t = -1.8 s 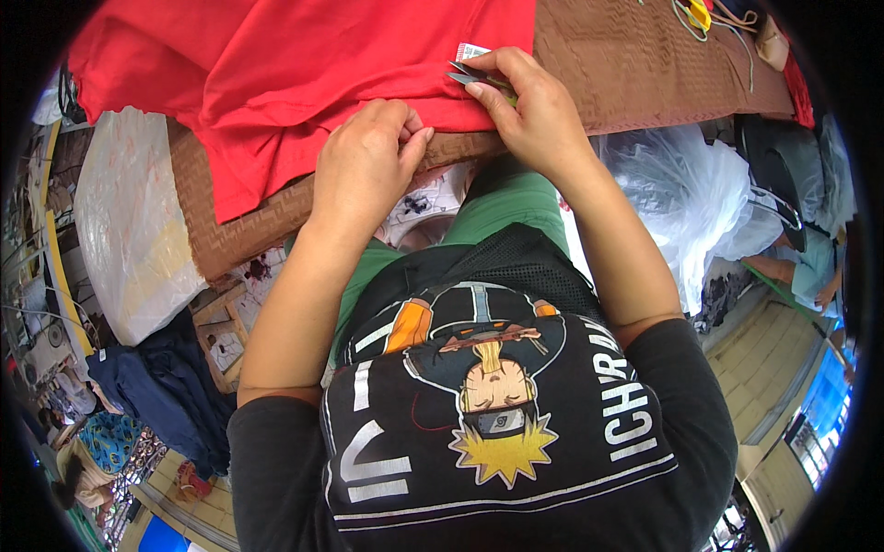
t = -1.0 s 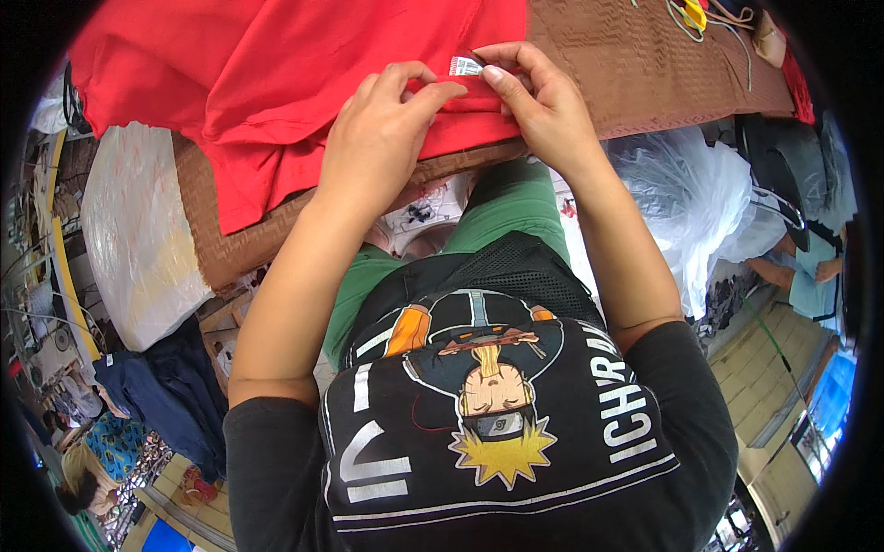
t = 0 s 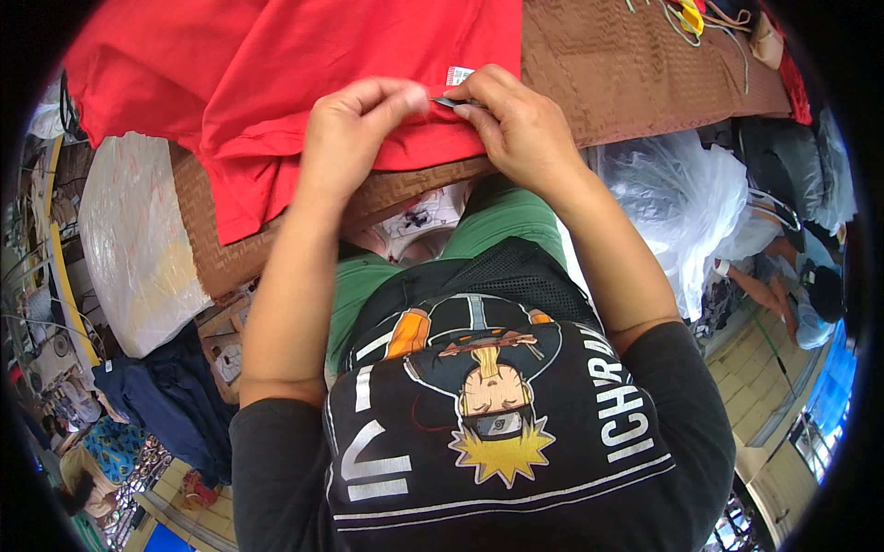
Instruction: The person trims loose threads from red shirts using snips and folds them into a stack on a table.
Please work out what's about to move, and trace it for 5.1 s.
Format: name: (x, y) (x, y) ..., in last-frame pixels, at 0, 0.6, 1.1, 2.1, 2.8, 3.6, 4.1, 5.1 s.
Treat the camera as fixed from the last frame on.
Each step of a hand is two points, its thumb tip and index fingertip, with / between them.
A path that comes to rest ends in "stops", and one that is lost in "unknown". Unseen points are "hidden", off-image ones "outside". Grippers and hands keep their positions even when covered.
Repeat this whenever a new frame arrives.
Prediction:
red garment with white tag: (307, 83) (330, 68) (380, 52) (341, 71) (337, 71) (326, 82) (306, 53) (335, 49)
thread snips with yellow handle: (460, 105) (705, 88) (531, 90) (305, 167) (291, 174) (329, 151) (388, 68) (385, 18)
left hand: (412, 110)/(417, 102) (295, 133)/(256, 79) (275, 238)/(265, 222) (270, 195)/(269, 196) (262, 194)/(266, 193) (275, 238)/(262, 225) (241, 183)/(225, 170) (240, 164)/(229, 153)
right hand: (469, 107)/(466, 91) (692, 49)/(701, 39) (680, 86)/(682, 82) (306, 177)/(301, 160) (299, 179)/(289, 164) (334, 175)/(320, 138) (348, 93)/(338, 87) (347, 33)/(353, 0)

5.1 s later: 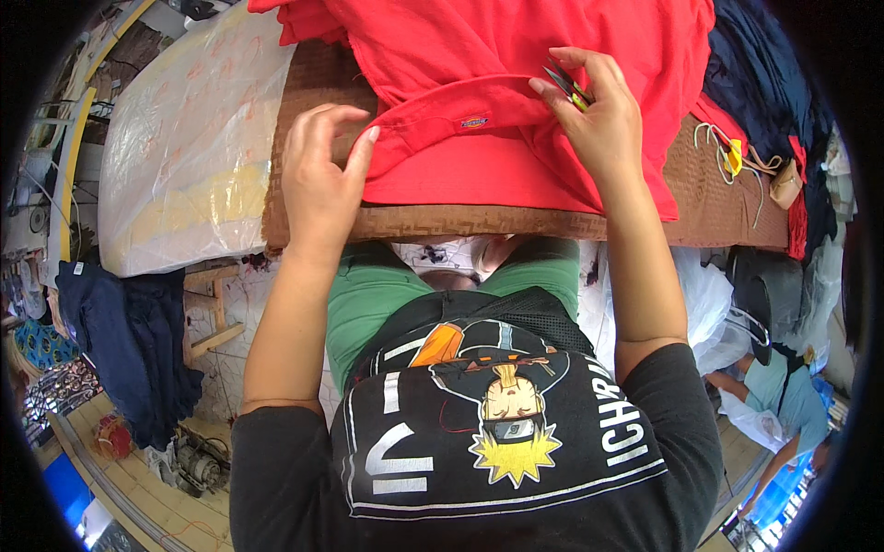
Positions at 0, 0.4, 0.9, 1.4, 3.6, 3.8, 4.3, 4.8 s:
red garment with white tag: (525, 90) (542, 90) (555, 78) (544, 78) (551, 74) (548, 70) (547, 80) (554, 74)
thread snips with yellow handle: (570, 90) (513, 86) (486, 111) (519, 98) (469, 101) (512, 109) (477, 130) (494, 104)
left hand: (372, 134)/(367, 117) (430, 106)/(439, 85) (435, 93)/(427, 85) (442, 102)/(436, 108) (448, 103)/(443, 92) (441, 105)/(440, 105) (437, 117)/(442, 113) (390, 222)/(383, 215)
right hand: (536, 82)/(552, 60) (493, 84)/(490, 69) (484, 113)/(470, 92) (492, 94)/(497, 86) (473, 105)/(468, 85) (491, 115)/(501, 89) (477, 140)/(481, 124) (494, 115)/(499, 97)

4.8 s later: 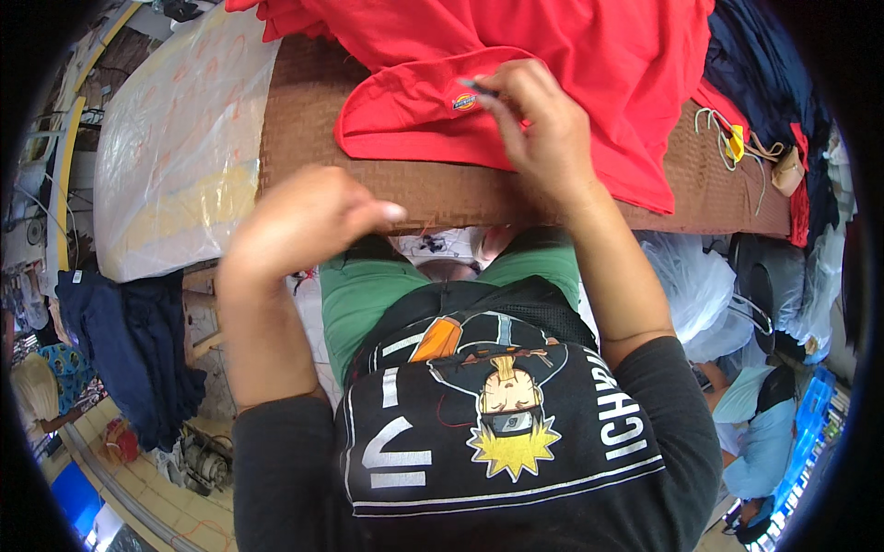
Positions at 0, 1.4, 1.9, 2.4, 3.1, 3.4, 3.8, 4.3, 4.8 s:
red garment with white tag: (546, 58) (546, 58) (493, 14) (494, 11) outside outside (438, 18) (371, 78) (362, 86)
thread snips with yellow handle: (483, 91) (386, 85) (335, 87) (639, 11) (707, 49) outside (658, 95) (572, 141) (574, 137)
left hand: (381, 216)/(374, 208) (328, 95)/(321, 88) (331, 104)/(330, 104) (390, 114)/(387, 85) (143, 120)/(126, 120) (357, 157)/(324, 116) (182, 193)/(186, 178) (433, 176)/(431, 125) (456, 246)/(457, 233)
right hand: (484, 102)/(489, 83) (408, 95)/(391, 68) (369, 87)/(347, 70) (638, 26)/outside (694, 29)/(688, 20) outside (617, 62)/(624, 72) (549, 136)/(546, 137) (555, 134)/(545, 137)

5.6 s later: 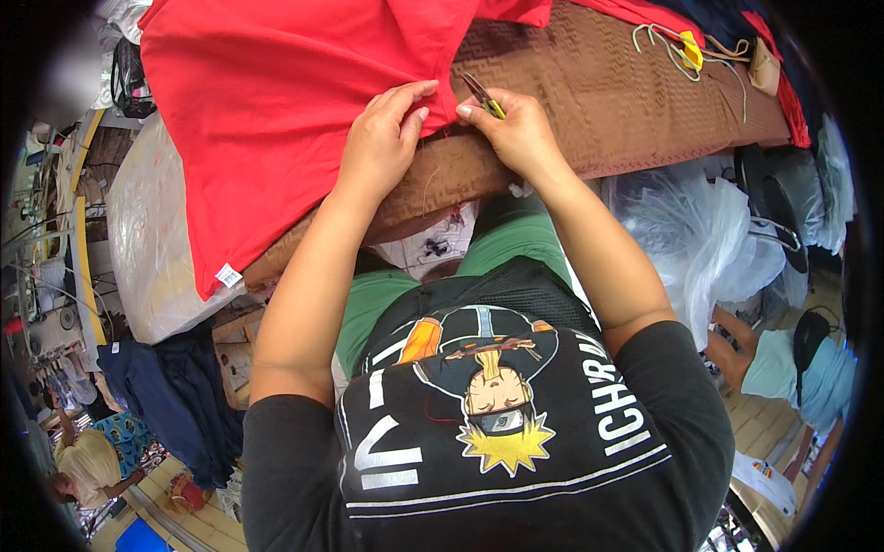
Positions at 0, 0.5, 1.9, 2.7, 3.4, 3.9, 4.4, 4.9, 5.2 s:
thread snips with yellow handle: (485, 98) (515, 95) (514, 77) (485, 89) (494, 107) (478, 86) (478, 86) (480, 90) (476, 92)
left hand: (421, 108)/(428, 83) (422, 120)/(441, 73) (448, 87)/(444, 86) (450, 75)/(433, 79) (404, 150)/(411, 117) (413, 103)/(410, 75) (415, 92)/(416, 79) (423, 93)/(422, 99) (426, 94)/(422, 99)
right hand: (460, 111)/(464, 111) (484, 103)/(482, 107) (484, 88)/(497, 62) (471, 103)/(475, 83) (486, 114)/(470, 90) (438, 97)/(434, 92) (437, 90)/(440, 95) (471, 103)/(475, 79) (468, 107)/(472, 84)

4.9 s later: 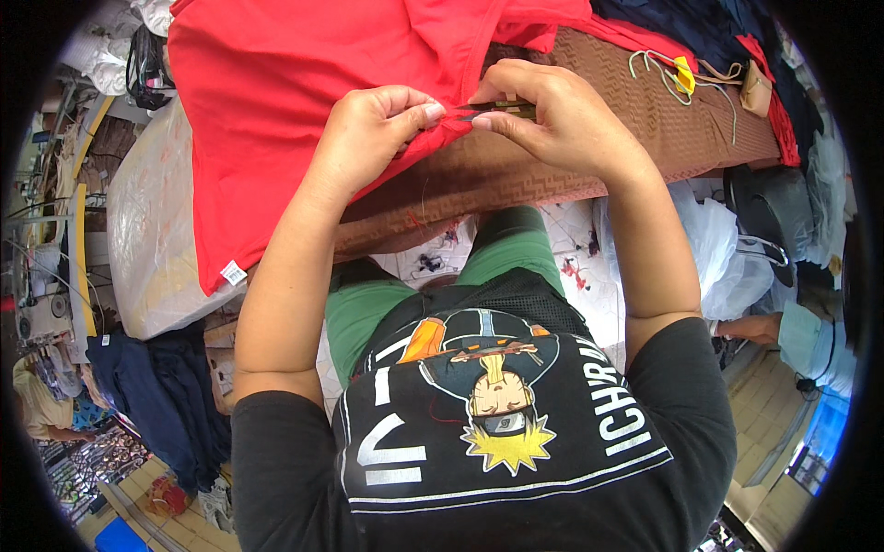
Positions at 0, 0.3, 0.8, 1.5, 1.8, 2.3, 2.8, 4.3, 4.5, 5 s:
thread snips with yellow handle: (490, 109) (486, 111) (470, 122) (481, 117) (482, 127) (482, 104) (488, 106) (431, 146) (427, 150) (425, 142)
left hand: (438, 108)/(435, 114) (439, 109)/(434, 114) (443, 110)/(439, 113) (375, 194)/(387, 167) (413, 140)/(423, 115) (409, 115)/(407, 96) (367, 105)/(376, 106) (360, 139)/(379, 133) (364, 139)/(381, 133) (383, 160)/(395, 146)
right hand: (481, 120)/(486, 98) (478, 124)/(483, 103) (473, 131)/(476, 111) (458, 124)/(453, 116) (461, 132)/(450, 111) (444, 113)/(442, 111) (449, 115)/(451, 113) (435, 156)/(435, 140) (434, 160)/(432, 141) (440, 147)/(438, 130)

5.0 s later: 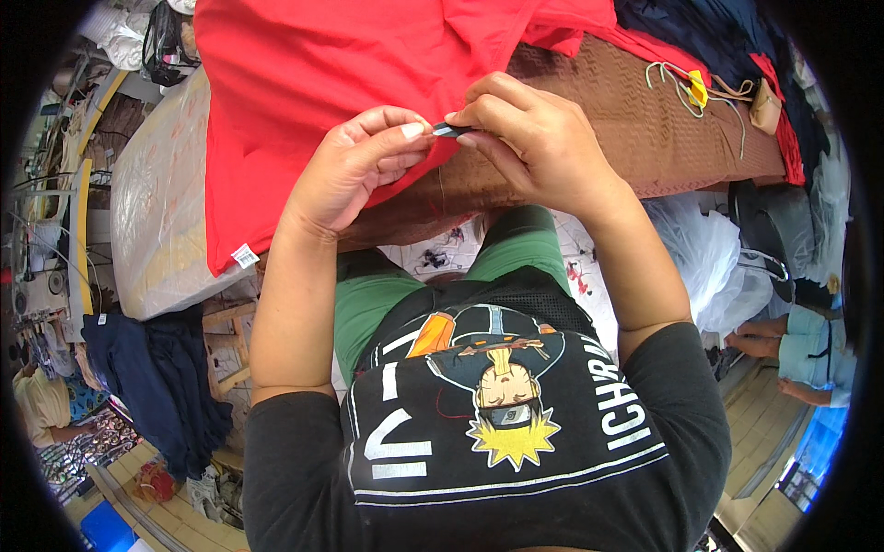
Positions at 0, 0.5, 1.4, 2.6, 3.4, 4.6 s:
red garment with white tag: (331, 90) (335, 110) (335, 110) (422, 25) (382, 50) (324, 79)
thread snips with yellow handle: (459, 130) (520, 100) (639, 89) outside (523, 39) hidden
left hand: (414, 144)/(426, 131) (437, 224)/(443, 194) (481, 13)/outside outside outside (495, 77)/(491, 73)
right hand: (472, 136)/(473, 119) (514, 113)/(513, 85) (606, 66)/(618, 57) outside (474, 43)/(474, 37) (496, 85)/(496, 98)

